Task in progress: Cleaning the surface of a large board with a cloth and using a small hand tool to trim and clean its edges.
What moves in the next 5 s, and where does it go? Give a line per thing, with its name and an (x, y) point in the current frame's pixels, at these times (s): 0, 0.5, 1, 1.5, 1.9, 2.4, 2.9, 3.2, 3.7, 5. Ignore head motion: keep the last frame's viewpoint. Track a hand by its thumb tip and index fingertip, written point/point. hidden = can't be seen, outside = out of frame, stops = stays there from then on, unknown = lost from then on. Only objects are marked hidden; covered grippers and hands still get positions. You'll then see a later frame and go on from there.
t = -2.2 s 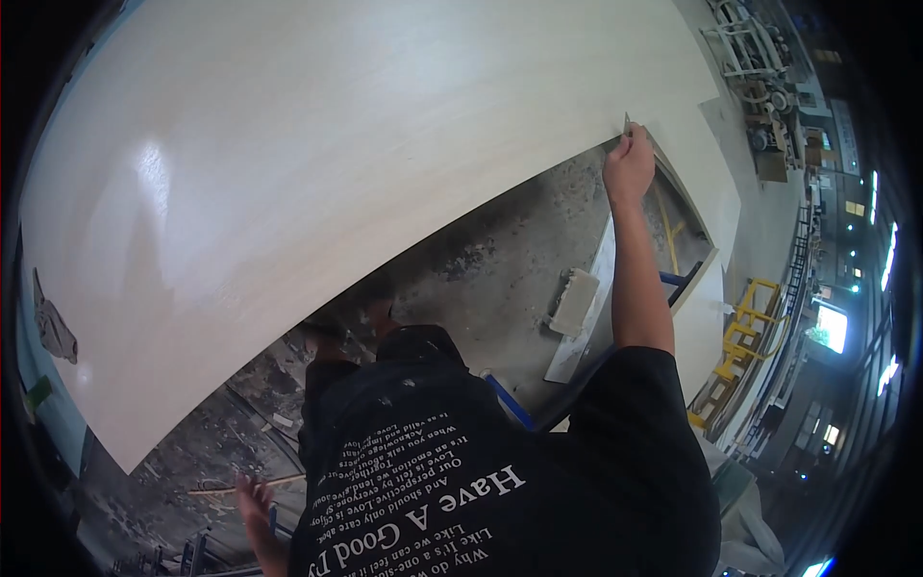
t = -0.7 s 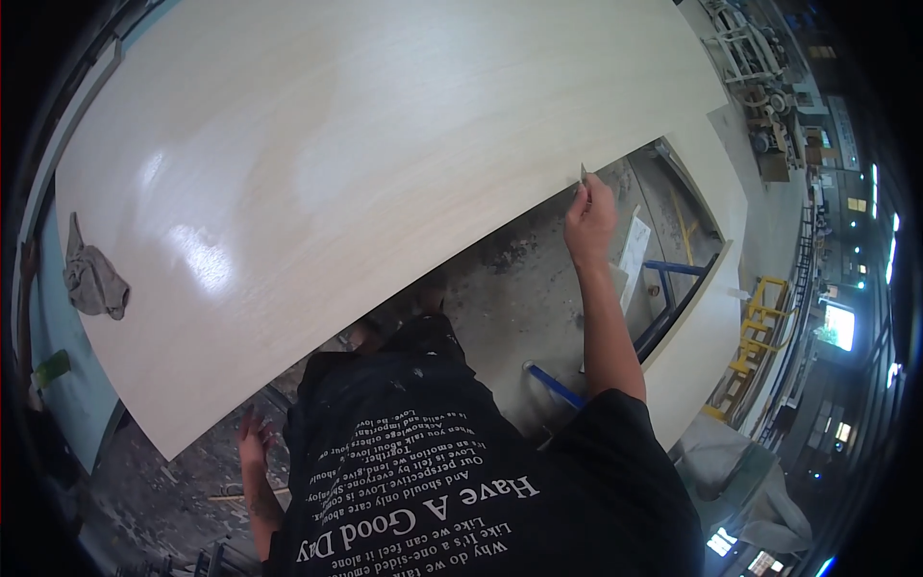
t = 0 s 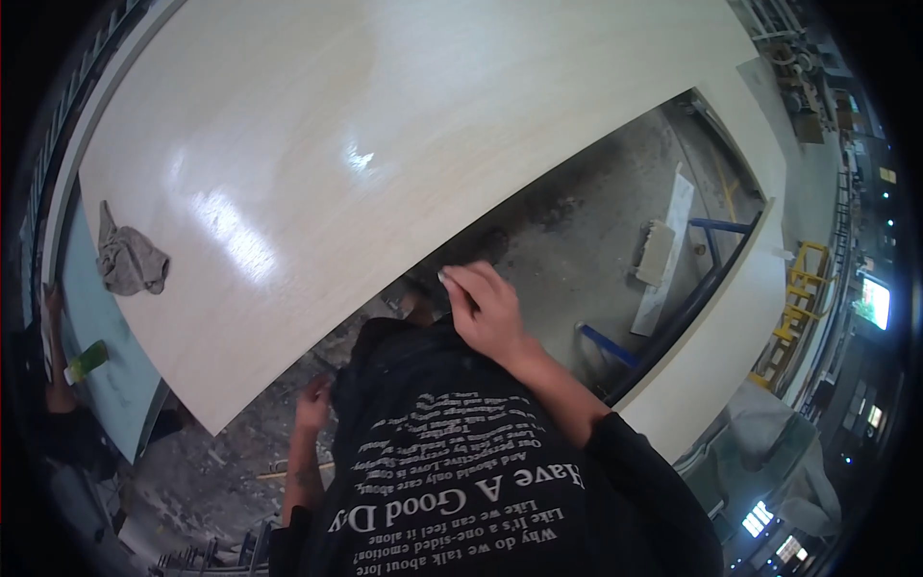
small metal scraper blade: (443, 276) (610, 249) (731, 169) (705, 63) (625, 79) (577, 158) (592, 133) (607, 127) (643, 107) (553, 163)
left hand: (329, 384)/(328, 371) (599, 247)/(597, 239) (447, 227)/(442, 214) (546, 148)/(543, 124) (664, 90)/(653, 73) (699, 191)/(689, 190) (720, 190)/(716, 189) (708, 186)/(700, 188) (714, 190)/(707, 192) (695, 69)/(673, 68)
right hand: (462, 279)/(459, 268) (614, 256)/(617, 235) (730, 175)/(732, 170) (709, 68)/(704, 64) (627, 67)/(624, 71) (580, 152)/(571, 163) (595, 119)/(589, 128) (610, 111)/(606, 123) (644, 89)/(647, 106) (555, 148)/(551, 168)

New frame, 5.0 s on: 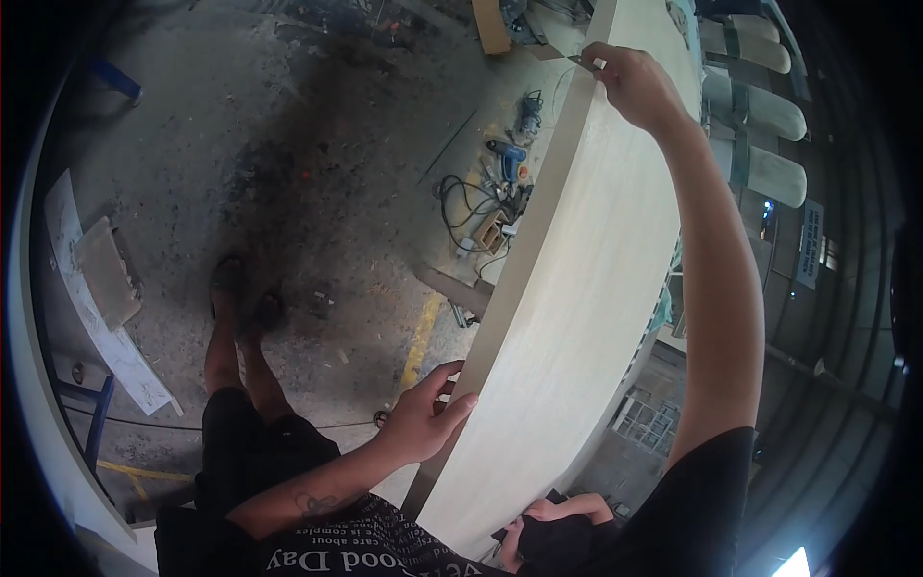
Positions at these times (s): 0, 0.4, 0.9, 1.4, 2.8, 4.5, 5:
small metal scraper blade: (584, 63) (586, 78) (565, 131) (550, 209) (536, 206) (573, 140) (561, 170)
left hand: (472, 400)/(466, 368) (477, 399)/(470, 366) (478, 391)/(470, 359) (467, 382)/(467, 352) (474, 409)/(472, 369) (559, 132)/(551, 126) (545, 162)/(538, 159)
right hand: (608, 71)/(590, 56) (604, 82)/(588, 69) (586, 139)/(570, 128) (576, 226)/(556, 211) (557, 217)/(545, 207) (596, 146)/(589, 139) (580, 177)/(578, 173)

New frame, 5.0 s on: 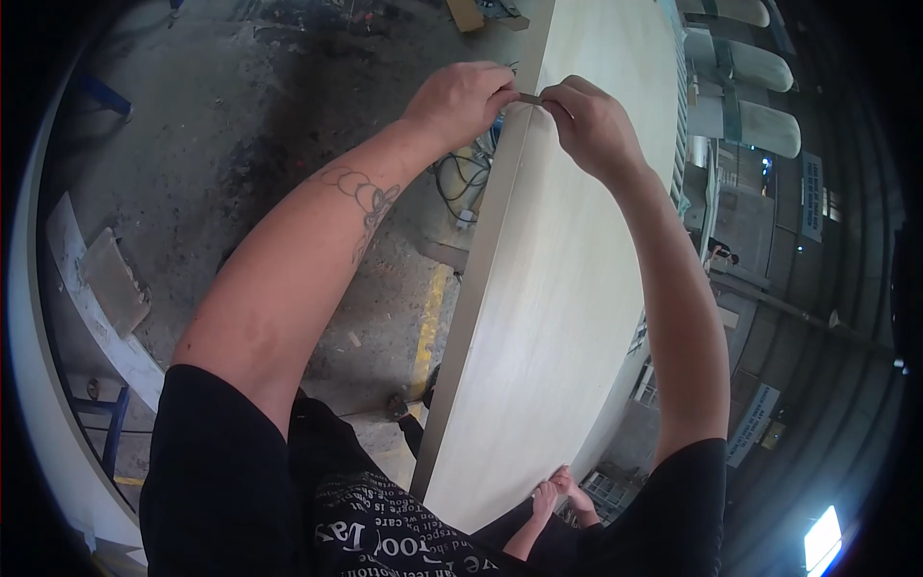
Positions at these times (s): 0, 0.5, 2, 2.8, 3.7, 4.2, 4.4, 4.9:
small metal scraper blade: (529, 98) (516, 167) (473, 326) (492, 182) (452, 402) (471, 236) (469, 279) (465, 315)
left hand: (513, 92)/(505, 91) (500, 161)/(492, 156) (452, 331)/(446, 326) (477, 182)/(468, 174) (428, 403)/(426, 398) (454, 236)/(443, 232) (450, 282)/(438, 276) (451, 319)/(435, 315)
right hand: (549, 103)/(546, 100) (538, 175)/(534, 171) (505, 334)/(492, 330) (523, 187)/(512, 180) (487, 400)/(472, 398) (494, 241)/(494, 242) (491, 285)/(488, 284) (496, 320)/(486, 319)

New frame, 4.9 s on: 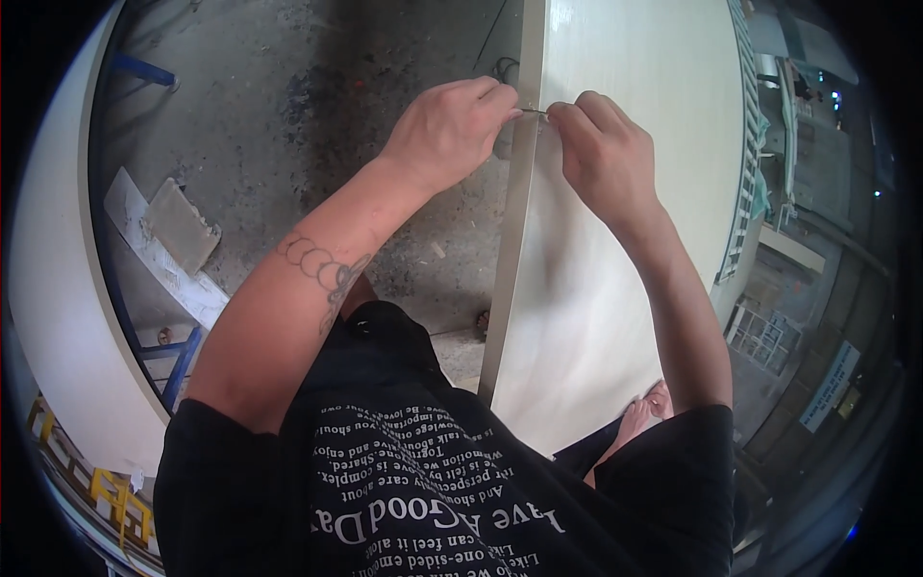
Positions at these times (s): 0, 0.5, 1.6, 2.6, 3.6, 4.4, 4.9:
small metal scraper blade: (532, 113) (540, 76) (531, 45) (493, 317) (504, 305) (461, 451) (452, 439)
left hand: (516, 116)/(497, 112) (520, 77)/(508, 72) (512, 48)/(501, 49) (468, 320)/(464, 316) (488, 309)/(473, 302) (446, 454)/(441, 451) (449, 448)/(450, 431)
right hand: (569, 122)/(557, 117) (568, 79)/(561, 76) (558, 50)/(557, 50) (523, 323)/(513, 323) (525, 309)/(530, 311) (482, 461)/(481, 458) (458, 451)/(462, 437)

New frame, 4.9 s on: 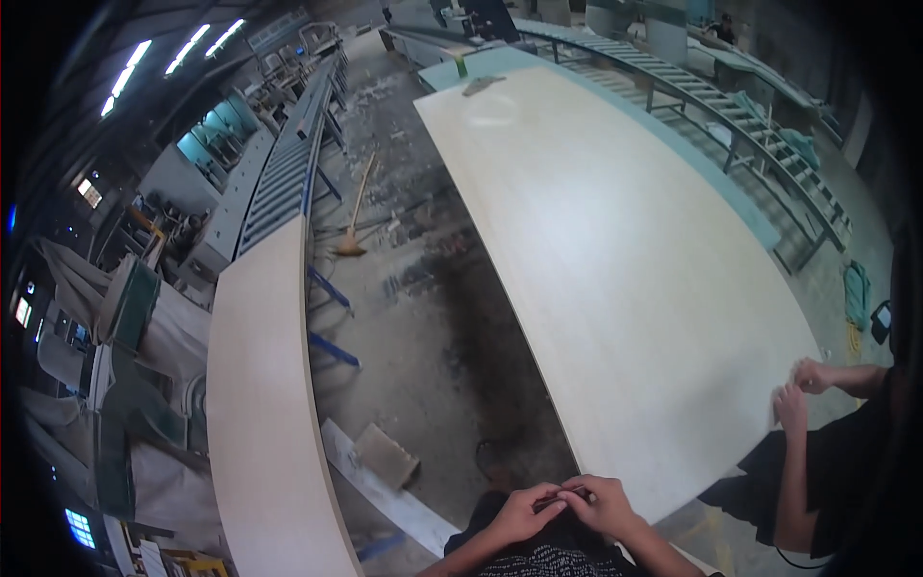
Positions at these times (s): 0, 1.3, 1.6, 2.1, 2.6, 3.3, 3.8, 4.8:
small metal scraper blade: (561, 493) (414, 175) (415, 154) (423, 122) stops
left hand: (564, 506)/(565, 494) (416, 182)/(419, 180) (406, 154)/(406, 153) (419, 121)/(413, 127) stops
right hand: (563, 496)/(567, 487) (417, 181)/(416, 185) (422, 150)/(426, 155) (425, 120)/(433, 123) (423, 111)/(433, 111) stops

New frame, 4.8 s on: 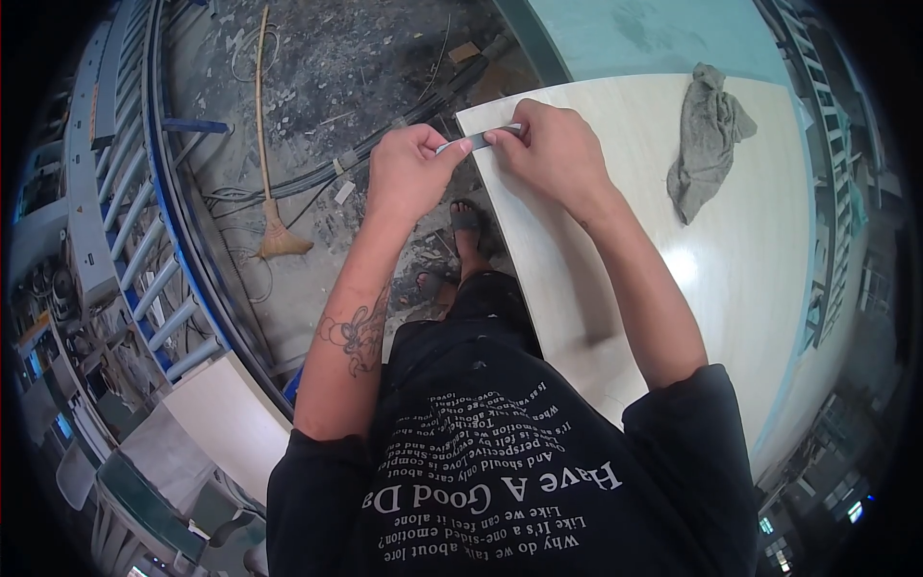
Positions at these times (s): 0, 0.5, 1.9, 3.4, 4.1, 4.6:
small metal scraper blade: (479, 140) (489, 157) (500, 187) (508, 213) (514, 230) (518, 240)
left hand: (469, 148)/(441, 161) (477, 164)/(449, 179) (490, 193)/(462, 206) (498, 220)/(471, 232) (504, 236)/(480, 245) (508, 247)/(484, 256)
right hand: (492, 135)/(523, 135) (504, 154)/(533, 156) (515, 184)/(543, 187) (525, 212)/(549, 212) (530, 229)/(556, 230) (534, 239)/(558, 241)

